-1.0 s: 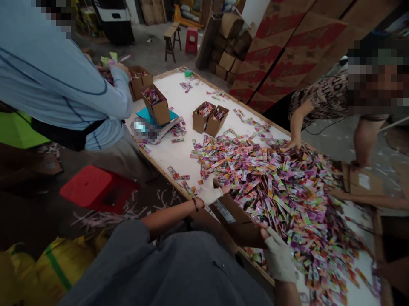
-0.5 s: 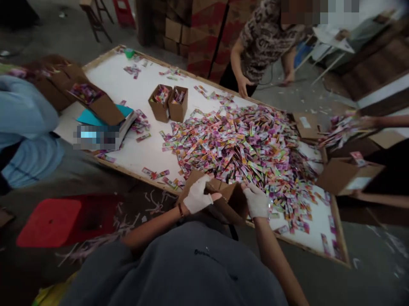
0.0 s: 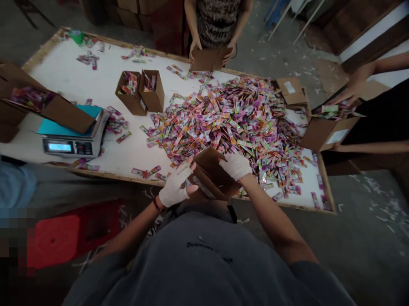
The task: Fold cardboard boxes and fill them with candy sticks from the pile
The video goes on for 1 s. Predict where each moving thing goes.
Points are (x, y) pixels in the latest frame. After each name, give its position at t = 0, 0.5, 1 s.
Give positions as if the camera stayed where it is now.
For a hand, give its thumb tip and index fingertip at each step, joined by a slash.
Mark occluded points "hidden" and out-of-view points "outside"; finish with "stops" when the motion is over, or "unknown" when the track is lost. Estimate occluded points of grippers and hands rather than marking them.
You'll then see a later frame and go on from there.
left hand: (196, 186)/(196, 165) (211, 186)/(197, 180) (216, 172)/(210, 170)
right hand: (218, 161)/(222, 163) (234, 166)/(236, 164) (213, 189)/(211, 187)

